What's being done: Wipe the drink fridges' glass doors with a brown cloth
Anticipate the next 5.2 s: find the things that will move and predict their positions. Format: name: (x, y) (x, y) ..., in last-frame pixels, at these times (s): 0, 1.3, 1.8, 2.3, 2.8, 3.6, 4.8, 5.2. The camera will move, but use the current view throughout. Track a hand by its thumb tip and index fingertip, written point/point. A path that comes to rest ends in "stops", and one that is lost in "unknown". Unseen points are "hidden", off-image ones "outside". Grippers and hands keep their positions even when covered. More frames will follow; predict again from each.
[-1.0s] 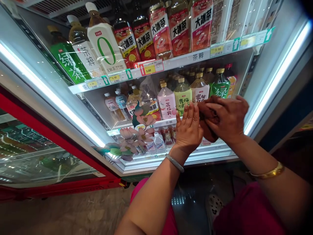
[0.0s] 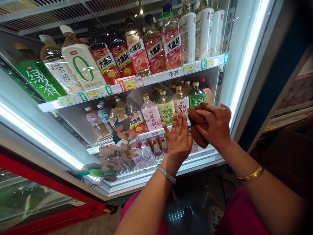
brown cloth: (198, 124) (229, 96) (239, 83) (241, 82) (232, 77) (193, 80) (195, 82) (188, 84)
left hand: (187, 133)/(183, 114) (211, 105)/(227, 79) (211, 92)/(228, 61) (199, 92)/(209, 61) (180, 93)/(186, 61) (157, 89)/(154, 59) (156, 97)/(154, 69) (158, 98)/(153, 73)
right hand: (196, 121)/(199, 111) (234, 88)/(237, 80) (246, 74)/(257, 66) (244, 74)/(262, 66) (229, 78)/(252, 60) (192, 83)/(192, 70) (191, 83)/(203, 67) (182, 87)/(192, 70)

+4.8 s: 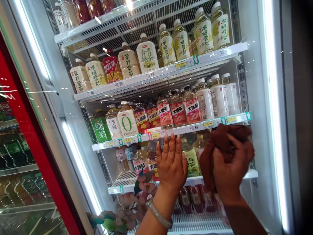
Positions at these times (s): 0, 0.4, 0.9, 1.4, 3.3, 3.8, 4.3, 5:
brown cloth: (219, 149) (211, 149) (190, 154) (187, 155) hidden (138, 177) (131, 174) (128, 170)
left hand: (180, 154)/(179, 137) (182, 155)/(178, 138) (159, 163)/(156, 146) (157, 164)/(151, 147) (138, 170)/(137, 149) (120, 172)/(115, 153) (117, 172)/(109, 154) (114, 169)/(105, 152)
right hand: (215, 148)/(225, 136) (206, 150)/(214, 139) (186, 158)/(188, 146) (185, 157)/(187, 148) unknown

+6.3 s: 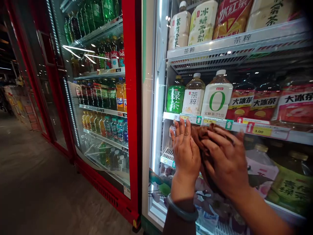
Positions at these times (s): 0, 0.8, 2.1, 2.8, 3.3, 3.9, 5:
brown cloth: (204, 142) (239, 132) (283, 163) (305, 165) outside outside outside
left hand: (190, 138)/(188, 119) (192, 136)/(188, 118) (234, 150)/(242, 126) (250, 161)/(270, 135) (268, 167)/(288, 143) outside outside
right hand: (204, 148)/(204, 140) (235, 128)/(238, 119) (278, 162)/(285, 156) (294, 163)/outside unknown

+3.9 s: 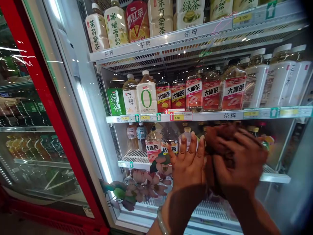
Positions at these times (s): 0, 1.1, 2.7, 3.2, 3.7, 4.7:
brown cloth: (218, 149) (230, 153) (243, 157) (257, 158) (282, 160) outside
left hand: (200, 157)/(202, 139) (215, 159)/(215, 139) (222, 161)/(225, 141) (225, 163)/(225, 142) (235, 166)/(237, 147) (269, 175)/(276, 156)
right hand: (218, 151)/(222, 139) (233, 155)/(235, 148) (246, 158)/(251, 151) (257, 159)/(268, 150) unknown

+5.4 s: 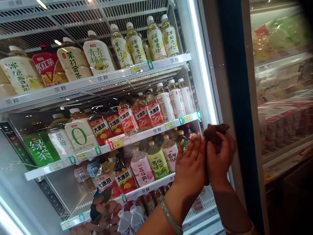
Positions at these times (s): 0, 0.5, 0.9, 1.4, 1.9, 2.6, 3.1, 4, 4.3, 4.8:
brown cloth: (213, 138) (220, 143) (213, 131) (200, 125) (187, 114) (176, 131) (164, 129) (138, 131) (143, 117) (135, 123)
left hand: (201, 159)/(203, 141) (206, 165)/(209, 146) (204, 145)/(202, 125) (177, 136)/(176, 118) (178, 139)/(176, 124) (156, 137)/(154, 119) (142, 138)/(140, 119) (125, 141)/(123, 121) (122, 142)/(119, 121) (116, 144)/(112, 123)
right hand: (210, 143)/(214, 135) (227, 140)/(232, 131) (207, 144)/(221, 129) (197, 130)/(204, 115) (186, 122)/(186, 108) (178, 135)/(170, 127) (163, 130)/(158, 123) (137, 133)/(132, 127) (140, 117)/(138, 107) (134, 124)/(131, 116)

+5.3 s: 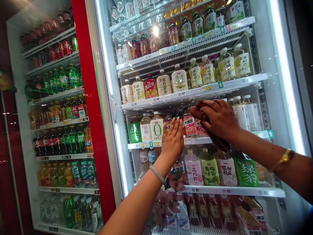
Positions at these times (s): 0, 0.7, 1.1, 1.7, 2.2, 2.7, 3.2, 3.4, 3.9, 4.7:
brown cloth: (203, 117) (178, 118) (179, 118) (166, 119) (157, 122) (149, 121) (140, 123) (138, 130) (154, 111) (179, 103)
left hand: (181, 135)/(182, 120) (171, 133)/(170, 120) (165, 134)/(165, 121) (155, 136)/(155, 122) (147, 133)/(146, 121) (140, 134)/(140, 122) (134, 135)/(134, 123) (133, 135)/(132, 123) (141, 120)/(139, 107) (171, 107)/(170, 94)
right hand: (202, 117)/(200, 111) (178, 123)/(172, 115) (179, 120)/(174, 114) (166, 122)/(160, 115) (157, 124)/(153, 119) (149, 125)/(144, 120) (140, 128)/(136, 125) (137, 135)/(135, 133) (151, 113)/(147, 109) (179, 105)/(174, 102)

